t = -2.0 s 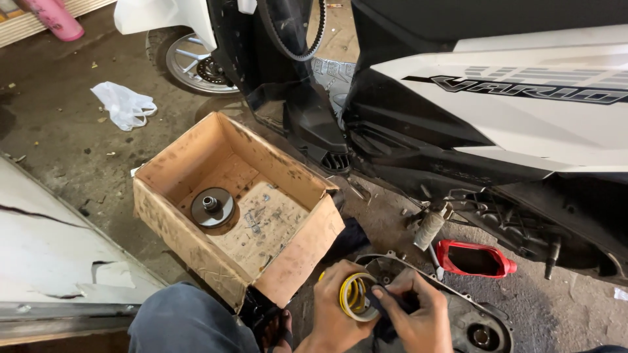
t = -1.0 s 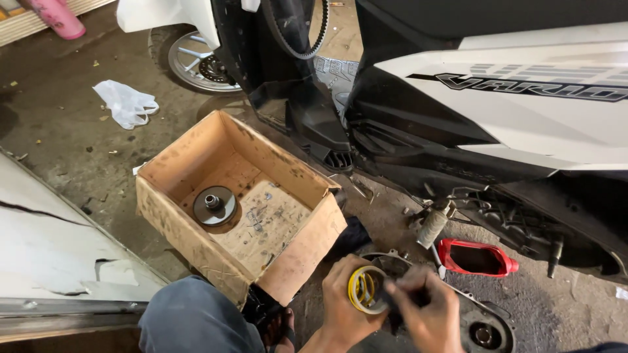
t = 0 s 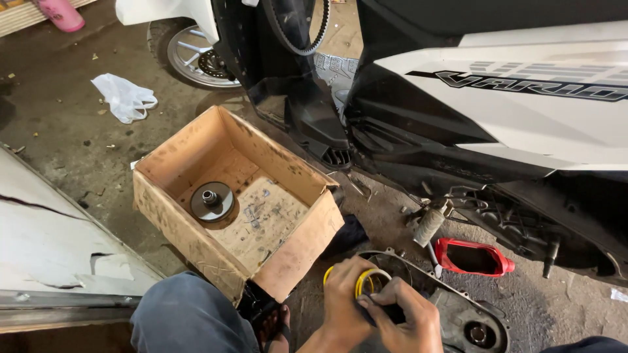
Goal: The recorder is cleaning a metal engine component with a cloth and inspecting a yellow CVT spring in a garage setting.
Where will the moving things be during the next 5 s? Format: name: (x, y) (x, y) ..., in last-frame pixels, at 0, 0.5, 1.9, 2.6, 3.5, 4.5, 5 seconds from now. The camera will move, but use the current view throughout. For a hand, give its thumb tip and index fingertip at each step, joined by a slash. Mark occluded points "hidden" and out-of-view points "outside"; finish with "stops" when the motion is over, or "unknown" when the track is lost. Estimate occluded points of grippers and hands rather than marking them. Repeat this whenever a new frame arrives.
yellow coil spring with metal collar: (361, 281) (361, 285) (359, 302) (365, 301) (357, 295) (369, 304) (379, 310)
dark cloth: (387, 313) (384, 310) (388, 298) (398, 290) (392, 295) (401, 299) (401, 297)
left hand: (382, 299)/(377, 275) (381, 304)/(377, 281) (383, 314)/(378, 285) (388, 316)/(379, 289) (371, 308)/(367, 284) (387, 326)/(386, 296) (400, 338)/(398, 300)
right hand: (364, 304)/(380, 307) (366, 305)/(378, 306) (370, 293)/(380, 294) (381, 286)/(393, 288) (381, 293)/(386, 267) (389, 299)/(383, 278) (401, 304)/(388, 286)

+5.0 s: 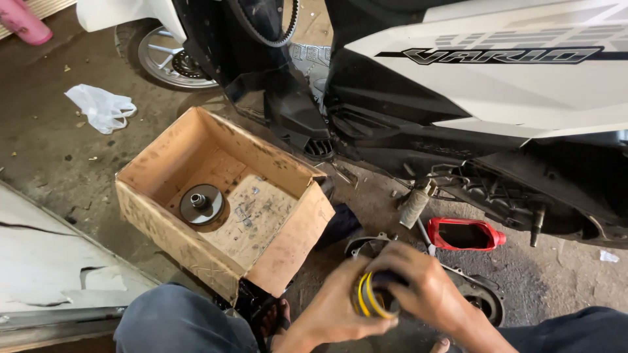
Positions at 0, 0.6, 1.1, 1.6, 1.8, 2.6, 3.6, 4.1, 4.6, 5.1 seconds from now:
yellow coil spring with metal collar: (367, 295) (354, 296) (348, 302) (338, 283) (339, 279) (324, 270) (334, 267) (338, 263) (330, 260) (333, 262)
dark cloth: (389, 280) (386, 279) (387, 292) (384, 293) (397, 288) (364, 315) (373, 303) (419, 265) (373, 289) (364, 293)
left hand: (389, 321)/(385, 284) (373, 315)/(365, 291) (359, 330)/(362, 302) (357, 298)/(352, 270) (352, 294)/(348, 261) (338, 283)/(336, 256) (350, 281)/(343, 253) (351, 274)/(346, 250) (345, 269)/(338, 245) (347, 272)/(342, 247)
right hand: (389, 287)/(374, 271) (375, 289)/(377, 268) (379, 297)/(372, 283) (372, 291)/(375, 278) (399, 270)/(399, 253) (369, 302)/(354, 277) (363, 296)/(351, 283) (382, 307)/(364, 278) (375, 294)/(364, 280) (370, 306)/(354, 271)

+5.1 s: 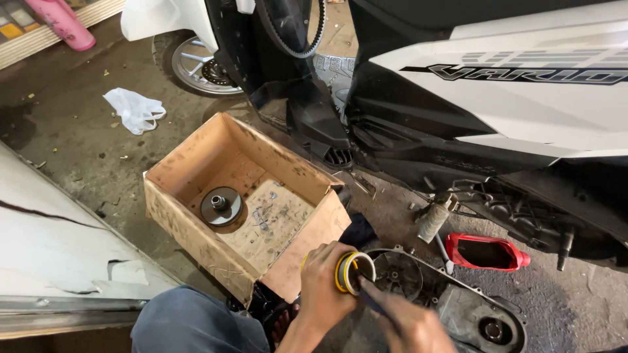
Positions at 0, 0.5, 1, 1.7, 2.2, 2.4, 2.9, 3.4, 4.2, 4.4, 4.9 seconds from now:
yellow coil spring with metal collar: (346, 272) (340, 270) (344, 278) (350, 275) (343, 279) (343, 303) (348, 285) (350, 283) (352, 304) (346, 316) (353, 307)
dark cloth: (377, 306) (371, 311) (422, 278) (386, 308) (374, 300) (407, 277) (382, 318) (384, 318) (414, 300) (384, 299) (386, 305)
left hand: (361, 283)/(356, 257) (362, 277)/(346, 254) (359, 287)/(355, 264) (365, 285)/(360, 261) (359, 299)/(357, 267) (353, 330)/(360, 304) (364, 309)/(361, 271) (360, 295)/(359, 266) (354, 334)/(360, 305) (356, 341)/(361, 318) (362, 330)/(361, 303)
right hand: (382, 319)/(368, 282) (373, 324)/(359, 289) (397, 310)/(374, 280) (380, 317)/(372, 294) (392, 321)/(366, 290) (404, 322)/(364, 295) (372, 313)/(366, 297) (378, 322)/(363, 298) (409, 302)/(383, 278) (398, 319)/(360, 297) (399, 320)/(363, 290)

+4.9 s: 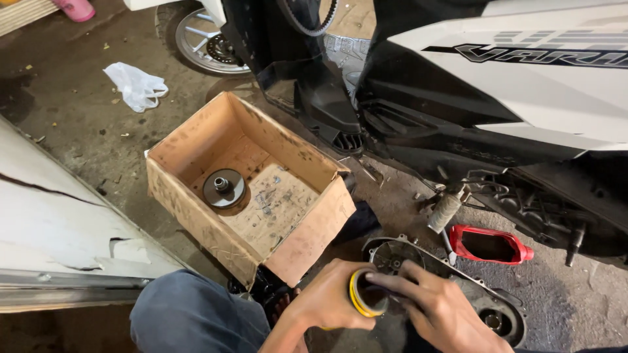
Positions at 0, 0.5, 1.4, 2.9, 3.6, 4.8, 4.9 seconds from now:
yellow coil spring with metal collar: (361, 295) (358, 292) (358, 304) (376, 284) (374, 285) (379, 289) (379, 287)
dark cloth: (394, 294) (405, 279) (386, 285) (417, 299) (420, 295) stops
left hand: (371, 318)/(370, 291) (379, 297)/(376, 276) (377, 293)/(378, 282) (394, 302)/(396, 269) (392, 284)/(394, 275) (384, 278)/(396, 256) (383, 277)/(394, 254)
right hand: (407, 309)/(372, 279) (410, 286)/(392, 251) (393, 299)/(372, 256) (407, 277)/(397, 271) (412, 268)/(403, 258) (408, 270)/(401, 262) (408, 272)/(401, 261)

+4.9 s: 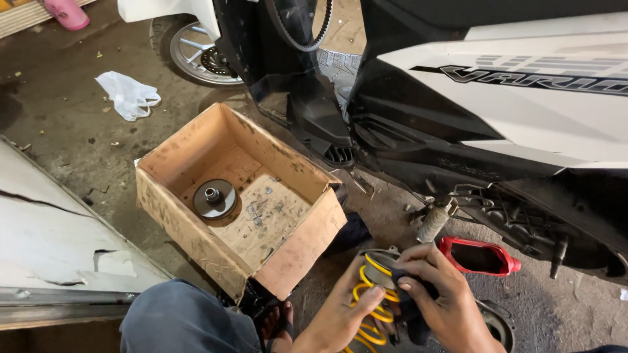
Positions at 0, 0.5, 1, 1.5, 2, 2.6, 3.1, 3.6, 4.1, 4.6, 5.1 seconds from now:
yellow coil spring with metal collar: (374, 300) (370, 290) (369, 296) (369, 293) (372, 289) (375, 287) (379, 290) (372, 306) (367, 293) (375, 300) (380, 301)
left hand: (378, 290)/(388, 266) (387, 302)/(378, 267) (387, 307)/(387, 272) (387, 301)/(383, 264) (387, 303)/(363, 254) (389, 306)/(370, 250) (394, 306)/(374, 256) (380, 282)/(383, 261) (372, 280)/(383, 260) (376, 279)/(391, 268) (376, 282)/(396, 269)
right hand: (403, 285)/(396, 274) (389, 284)/(391, 281) (391, 288)/(394, 287) (401, 289)/(390, 275) (395, 285)/(392, 274) (398, 282)/(395, 277) (398, 285)/(397, 273) (408, 279)/(401, 273) (406, 270)/(411, 241) (392, 278)/(394, 270) (406, 276)/(413, 271)

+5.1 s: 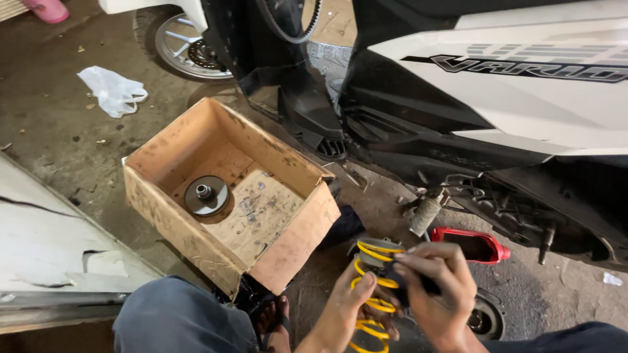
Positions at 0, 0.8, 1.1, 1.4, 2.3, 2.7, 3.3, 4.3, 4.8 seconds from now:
dark cloth: (404, 284) (398, 277) (402, 289) (402, 290) (405, 293) (400, 290) (389, 290) (393, 287) (395, 299)
left hand: (369, 276)/(388, 262) (363, 276)/(383, 257) (369, 278)/(386, 258) (366, 281)/(378, 255) (356, 272)/(375, 258) (366, 284)/(376, 261) (377, 299)/(372, 264) (384, 302)/(383, 267) (359, 286)/(384, 276)
right hand: (399, 268)/(406, 263) (402, 274)/(403, 265) (392, 275)/(397, 263) (398, 270)/(399, 258) (403, 273)/(409, 259) (393, 276)/(399, 266) (383, 282)/(379, 269) (389, 275)/(389, 268) (389, 280)/(397, 271)

